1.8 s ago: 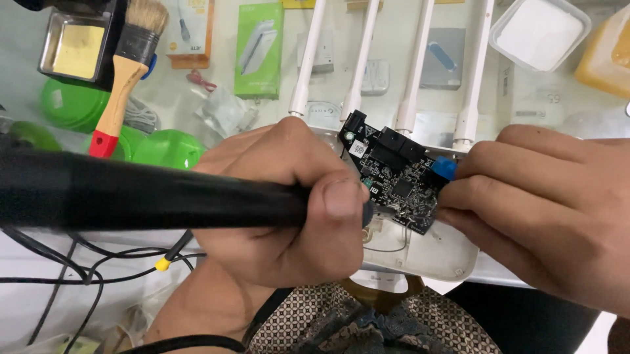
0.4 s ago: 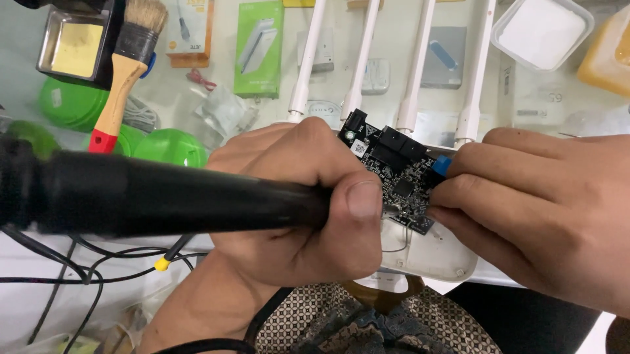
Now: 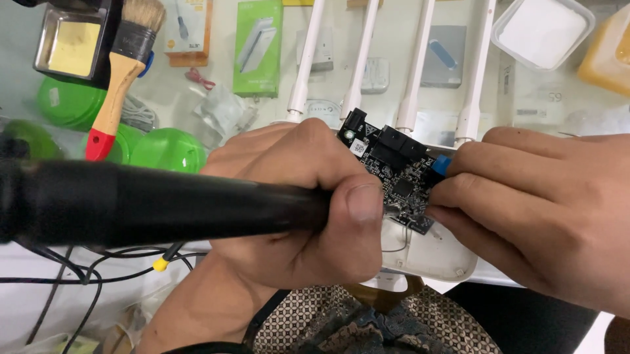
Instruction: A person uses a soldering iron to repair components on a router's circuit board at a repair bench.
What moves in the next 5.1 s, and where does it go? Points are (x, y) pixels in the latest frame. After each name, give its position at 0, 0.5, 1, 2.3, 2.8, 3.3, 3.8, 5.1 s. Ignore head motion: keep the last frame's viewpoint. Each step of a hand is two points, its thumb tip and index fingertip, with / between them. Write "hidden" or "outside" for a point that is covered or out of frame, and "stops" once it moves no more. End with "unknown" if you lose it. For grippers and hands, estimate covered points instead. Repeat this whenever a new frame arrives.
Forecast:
black soldering iron: (226, 206) (230, 206) (232, 207) (216, 214) (194, 221) (174, 221) (202, 219) (211, 222)
left hand: (372, 180)/(351, 205) (374, 177)/(356, 203) (377, 183)/(358, 203) (364, 178)/(347, 203) (348, 177)/(341, 204) (316, 171)/(326, 204) (354, 177)/(347, 203) (366, 183)/(357, 207)

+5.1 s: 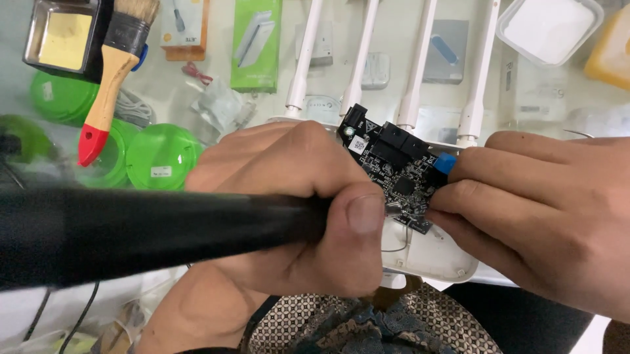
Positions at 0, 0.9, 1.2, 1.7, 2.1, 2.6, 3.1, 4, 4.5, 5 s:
black soldering iron: (207, 226) (206, 219) (188, 219) (196, 223) (206, 221) (204, 220) (210, 213) (208, 218) (217, 213) (210, 221)
left hand: (369, 186)/(359, 210) (367, 181)/(350, 205) (350, 175)/(344, 203) (355, 179)/(347, 204) (362, 179)/(350, 204) (366, 182)/(355, 207) (368, 181)/(354, 201) (371, 183)/(360, 203) stops

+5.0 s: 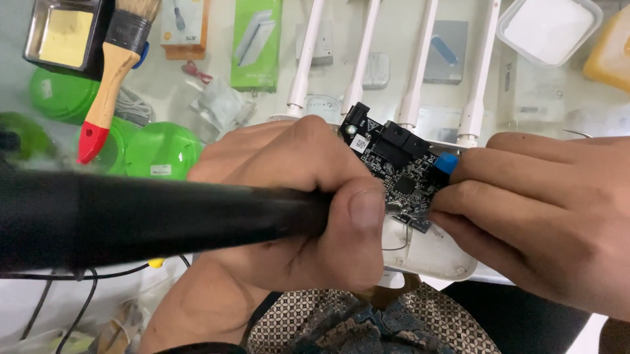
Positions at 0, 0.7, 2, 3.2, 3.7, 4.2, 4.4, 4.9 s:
black soldering iron: (212, 216) (211, 227) (210, 255) (188, 238) (184, 239) (195, 244) (190, 239) (201, 224)
left hand: (374, 180)/(361, 200) (373, 185)/(360, 204) (385, 201)/(367, 218) (350, 183)/(348, 207) (345, 179)/(343, 205) (359, 190)/(352, 217) (361, 186)/(352, 214) (370, 188)/(355, 206)

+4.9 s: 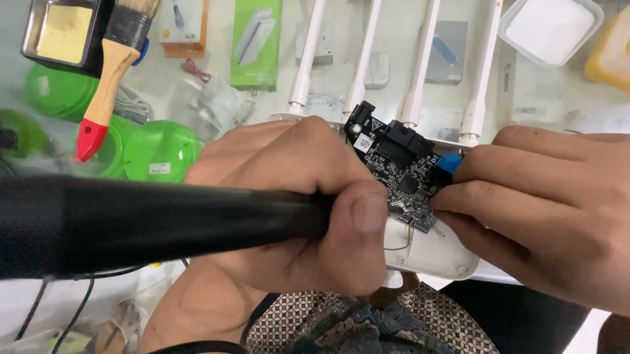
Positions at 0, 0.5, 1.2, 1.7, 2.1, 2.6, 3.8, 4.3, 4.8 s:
black soldering iron: (207, 220) (207, 216) (216, 217) (214, 220) (215, 214) (217, 211) (216, 196) (222, 171) (256, 90)
left hand: (379, 184)/(361, 203) (384, 182)/(366, 201) (386, 185)/(367, 204) (383, 184)/(365, 203) (388, 183)/(369, 202) (389, 180)/(369, 200) (384, 176)/(369, 197) (383, 167)/(362, 194) (355, 107)/(339, 159)

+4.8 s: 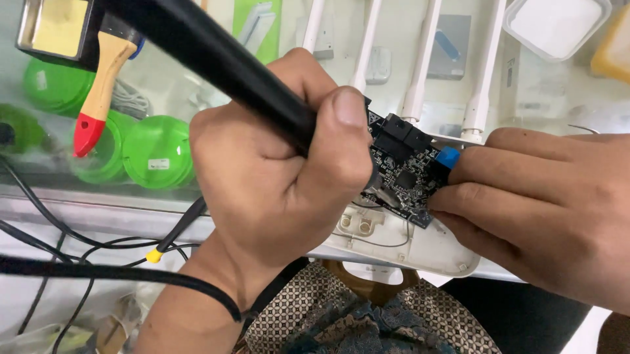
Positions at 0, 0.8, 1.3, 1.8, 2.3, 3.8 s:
black soldering iron: (251, 84) (257, 67) (251, 66) (225, 72) (235, 79) (179, 193)
left hand: (352, 101)/(336, 154) (343, 78)/(323, 141) (333, 70)/(330, 130) (308, 73)/(323, 124) (315, 76)/(313, 138) (232, 168)/(275, 190)
right hand: (435, 212)/(431, 200) (436, 212)/(432, 200) (438, 211)/(437, 200) (438, 212)/(438, 201) (436, 218)/(439, 209) (432, 239)/(429, 227)

